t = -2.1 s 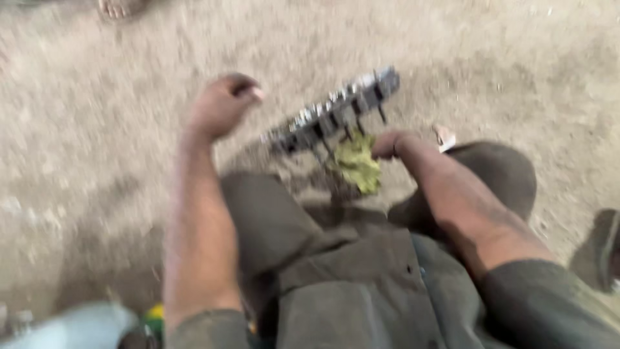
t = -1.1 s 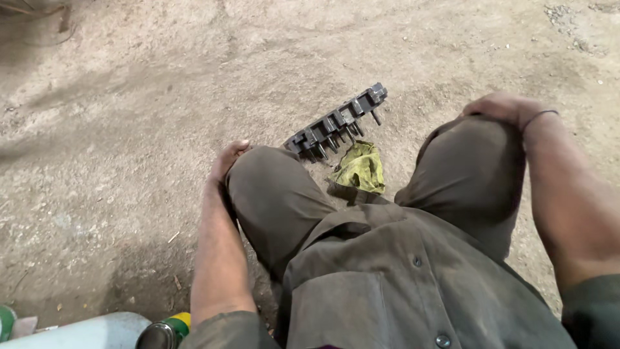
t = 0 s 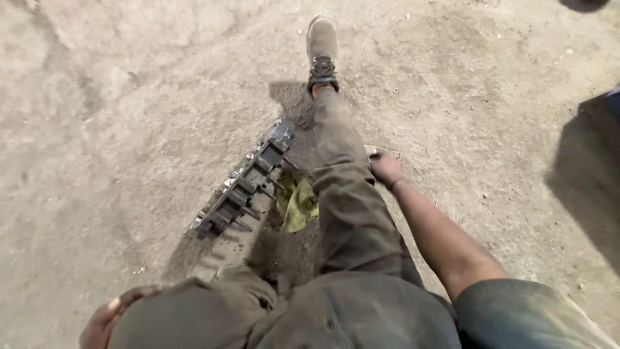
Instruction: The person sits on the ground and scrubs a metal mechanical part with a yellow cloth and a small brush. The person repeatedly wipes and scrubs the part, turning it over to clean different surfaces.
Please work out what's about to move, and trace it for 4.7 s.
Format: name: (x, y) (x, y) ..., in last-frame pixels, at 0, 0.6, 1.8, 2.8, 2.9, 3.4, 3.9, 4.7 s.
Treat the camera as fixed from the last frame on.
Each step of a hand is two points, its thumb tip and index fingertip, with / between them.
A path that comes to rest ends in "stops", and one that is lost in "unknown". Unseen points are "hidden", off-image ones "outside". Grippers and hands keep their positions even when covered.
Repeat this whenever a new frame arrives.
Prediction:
yellow cloth: (297, 201) (297, 201) (297, 201) (254, 192) (264, 193) (247, 210) (265, 218) (259, 222)
thin scraper with yellow and black handle: (374, 156) hidden (303, 214) (307, 104) (317, 104) (309, 174) (305, 207) (306, 179)
left hand: (117, 298)/(154, 288) (162, 219)/(186, 218) (128, 232)/(157, 231) (286, 159)/(309, 174) (292, 174)/(309, 158) (250, 183)/(268, 189) (279, 240)/(272, 236) (266, 208)/(262, 206)
right hand: (372, 170)/(370, 167) (379, 192)/(379, 189) (307, 219)/(304, 215) (296, 133)/(283, 132) (294, 130)/(283, 123) (272, 218)/(266, 213) (294, 218)/(293, 227) (305, 194)/(302, 190)

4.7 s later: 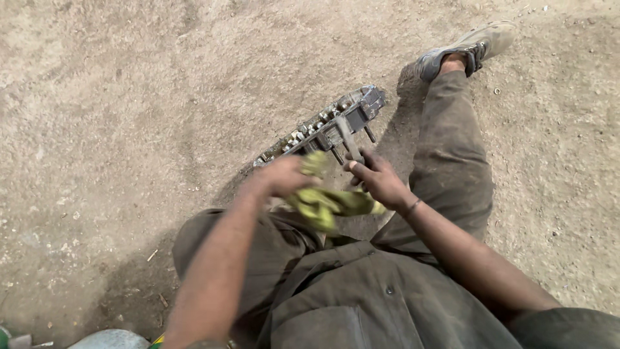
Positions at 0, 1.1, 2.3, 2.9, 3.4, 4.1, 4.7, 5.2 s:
metal cylinder head with studs: (323, 132) (323, 132) (315, 137) (308, 138) stops
yellow cloth: (320, 197) (218, 185) (255, 168) (265, 182) (271, 175) (269, 170) (267, 165) (267, 165)
thin scraper with yellow and black handle: (354, 152) (346, 156) (336, 158) (332, 157) (324, 151) (330, 165) (319, 161) (327, 157)
left hand: (318, 183)/(312, 181) (223, 171)/(216, 169) (294, 183)/(281, 179) (286, 178)/(270, 172) (284, 167)/(271, 163) (281, 165)/(269, 170) (277, 164)/(269, 162) (276, 163)/(267, 168)
right hand: (355, 168)/(351, 164) (345, 164)/(349, 160) (339, 168)/(341, 158) (335, 165)/(336, 161) (334, 160)/(328, 150) (333, 172)/(335, 164) (327, 167)/(330, 174) (340, 170)/(334, 163)

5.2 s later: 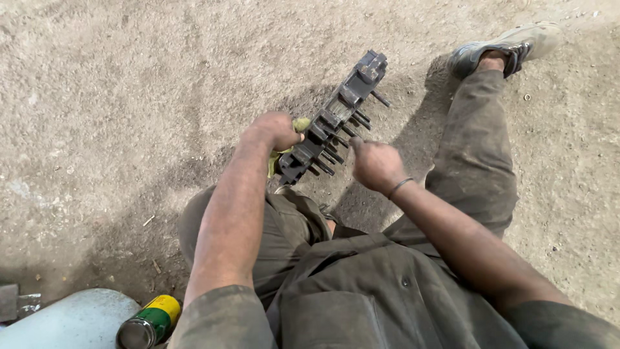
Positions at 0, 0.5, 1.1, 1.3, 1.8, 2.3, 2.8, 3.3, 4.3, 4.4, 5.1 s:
yellow cloth: (287, 142) (287, 143) (288, 140) (294, 131) (290, 135) (293, 133) (292, 134) (293, 136) (292, 137) (293, 135) (287, 145)
thin scraper with yellow and black handle: (352, 141) (345, 147) (345, 140) (342, 141) (341, 138) (343, 144) (338, 146) (345, 150) (342, 176) (339, 167) (349, 161)
right hand: (364, 155)/(358, 147) (347, 152)/(355, 157) (348, 138)/(354, 158) (346, 141)/(352, 154) (343, 142)/(354, 154) (342, 139)/(352, 158) (339, 141)/(347, 154) (342, 150)/(352, 166) (340, 146)/(337, 161) (337, 145)/(335, 158) (337, 135)/(333, 155)

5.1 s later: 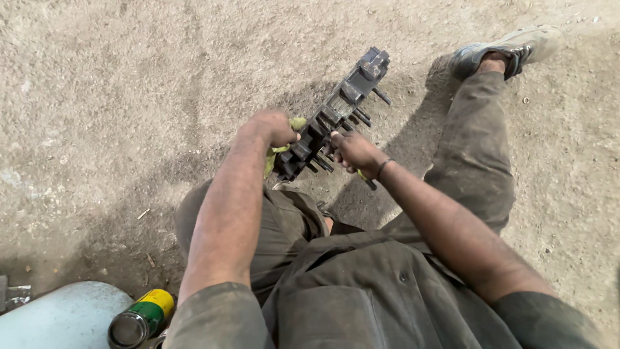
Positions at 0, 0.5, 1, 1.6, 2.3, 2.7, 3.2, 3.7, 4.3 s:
metal cylinder head with studs: (332, 114) (330, 115) (329, 116) (328, 116) (326, 115) (320, 118) stops
yellow cloth: (285, 141) (283, 141) (284, 142) (287, 140) (293, 129) (297, 124) stops
thin scraper with yellow and black handle: (347, 158) (350, 148) (350, 150) (350, 150) (352, 159) (368, 107) (358, 95) (368, 93) (372, 103)
right hand: (335, 132)/(330, 152) (335, 128)/(335, 150) (335, 128)/(336, 149) (336, 131)/(336, 151) (340, 141)/(338, 140) (348, 109)/(350, 111) (345, 110)/(337, 103) (351, 112)/(345, 107) (354, 120)/(360, 117)

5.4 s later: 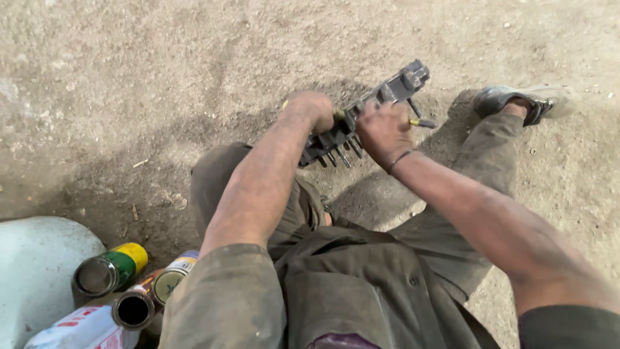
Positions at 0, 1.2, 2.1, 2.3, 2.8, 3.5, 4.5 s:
metal cylinder head with studs: (356, 115) (385, 125) (387, 130) (384, 132) (381, 133) (372, 137) (369, 138)
yellow cloth: (336, 114) (365, 126) (363, 114) (353, 94) (368, 118) (358, 119) (335, 138)
thin scraper with yellow and black handle: (392, 119) (377, 180) (391, 196) (390, 208) (382, 220) (397, 173) (379, 141)
left hand: (321, 127)/(319, 127) (400, 143)/(377, 134) (375, 114)/(357, 113) (369, 87)/(358, 94) (373, 122)/(368, 109) (365, 132)/(342, 123) (347, 148)/(326, 143)
right hand: (374, 129)/(380, 128) (372, 155)/(367, 146) (385, 187)/(380, 178) (385, 204)/(380, 198) (377, 219)/(370, 211) (400, 180)/(397, 170) (390, 145)/(381, 124)

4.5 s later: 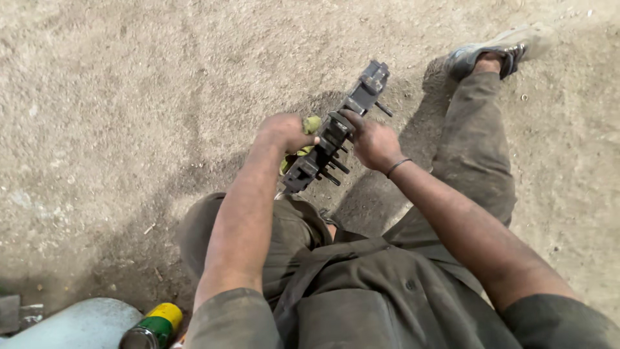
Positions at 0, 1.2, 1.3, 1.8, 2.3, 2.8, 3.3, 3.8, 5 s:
yellow cloth: (303, 139) (290, 143) (286, 145) (285, 150) (285, 149) (285, 149) (281, 152) stops
left hand: (316, 144)/(296, 146) (297, 157)/(280, 152) (299, 157)/(276, 154) (301, 156)/(276, 152) (299, 155)/(276, 152) (300, 157)/(276, 152) (292, 169)/(271, 157) (290, 170)/(271, 155) (289, 171)/(269, 162)
right hand: (359, 128)/(344, 111) (343, 152)/(326, 121) (354, 155)/(335, 120) (348, 155)/(327, 118) (335, 150)/(317, 121) (331, 149)/(311, 121) (343, 149)/(322, 121) (343, 148)/(324, 120) (352, 119)/(344, 95)

